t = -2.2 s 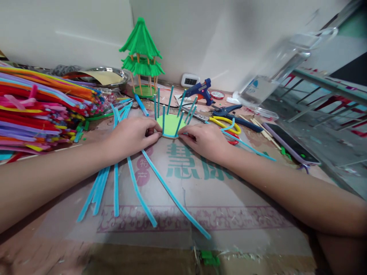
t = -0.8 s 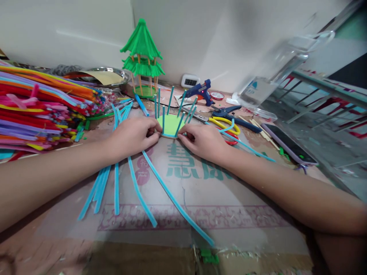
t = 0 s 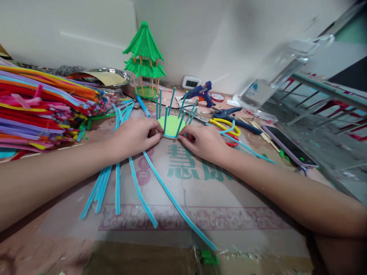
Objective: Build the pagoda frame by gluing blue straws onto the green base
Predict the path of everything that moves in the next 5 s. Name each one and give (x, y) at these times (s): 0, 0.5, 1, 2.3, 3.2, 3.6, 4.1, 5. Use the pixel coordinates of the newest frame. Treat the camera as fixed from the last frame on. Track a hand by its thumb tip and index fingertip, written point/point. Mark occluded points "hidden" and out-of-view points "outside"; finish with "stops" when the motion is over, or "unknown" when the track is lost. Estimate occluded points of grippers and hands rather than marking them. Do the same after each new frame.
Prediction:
long light-blue pipe cleaner: (175, 138) (176, 138) (176, 138) (176, 138) (174, 138) (174, 138) (175, 138) (183, 137)
left hand: (159, 135)/(160, 134) (159, 135)/(160, 135) (158, 135)/(160, 135) (159, 135)/(160, 135) (159, 136)/(159, 135) (160, 136)/(159, 135) (160, 135)/(160, 135) (157, 128)/(156, 133)
right hand: (180, 137)/(180, 136) (181, 138)/(180, 137) (181, 137)/(180, 137) (181, 137)/(180, 136) (177, 138)/(180, 137) (177, 139)/(179, 137) (182, 138)/(179, 133) (192, 138)/(187, 141)

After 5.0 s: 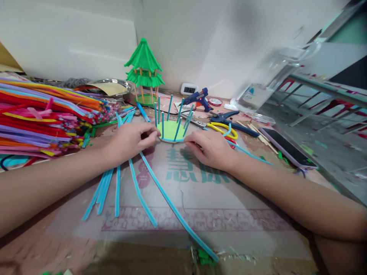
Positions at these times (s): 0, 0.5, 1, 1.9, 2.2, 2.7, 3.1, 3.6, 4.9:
left hand: (155, 133)/(155, 139) (155, 130)/(144, 142) (162, 137)/(154, 139) (160, 140)/(160, 138) (161, 140)/(159, 139) (159, 139)/(159, 139) stops
right hand: (189, 142)/(185, 145) (187, 142)/(183, 144) (186, 143)/(184, 144) (177, 142)/(176, 138) (177, 141)/(176, 140) (178, 141)/(177, 140) (187, 135)/(181, 119) (186, 136)/(178, 116) (179, 139)/(177, 140)

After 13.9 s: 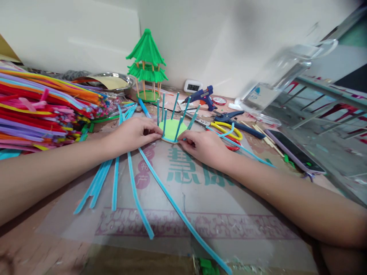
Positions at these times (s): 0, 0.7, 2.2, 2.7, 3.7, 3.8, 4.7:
long light-blue pipe cleaner: (176, 143) (176, 143) (183, 146) (183, 145) (206, 160) stops
dark blue hot glue gun: (202, 95) (202, 95) (202, 95) (202, 95) (200, 97) (200, 96) (244, 82)
left hand: (161, 136)/(162, 138) (164, 134)/(161, 136) (155, 133)/(158, 133) (155, 137)/(157, 136) (164, 144)/(163, 142) (164, 144)/(164, 142) (147, 119)/(149, 121)
right hand: (181, 142)/(178, 141) (181, 142)/(178, 141) (185, 148)/(185, 147) (185, 145)/(187, 146) (203, 106)/(204, 103) (201, 105)/(203, 104) (227, 93)/(225, 101)

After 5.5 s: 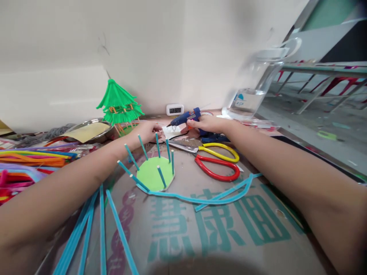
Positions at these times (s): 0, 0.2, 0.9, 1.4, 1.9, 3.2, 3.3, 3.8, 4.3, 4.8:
long light-blue pipe cleaner: (202, 202) (202, 202) (202, 202) (202, 202) (202, 202) (202, 202) (202, 202) (202, 202) (179, 195) (200, 199)
dark blue hot glue gun: (188, 118) (187, 118) (185, 119) (184, 118) (180, 118) (172, 123) stops
left hand: (163, 136)/(162, 134) (166, 136)/(163, 135) (152, 113)/(151, 117) (74, 54)/(80, 69) (102, 130)/(100, 141) unknown

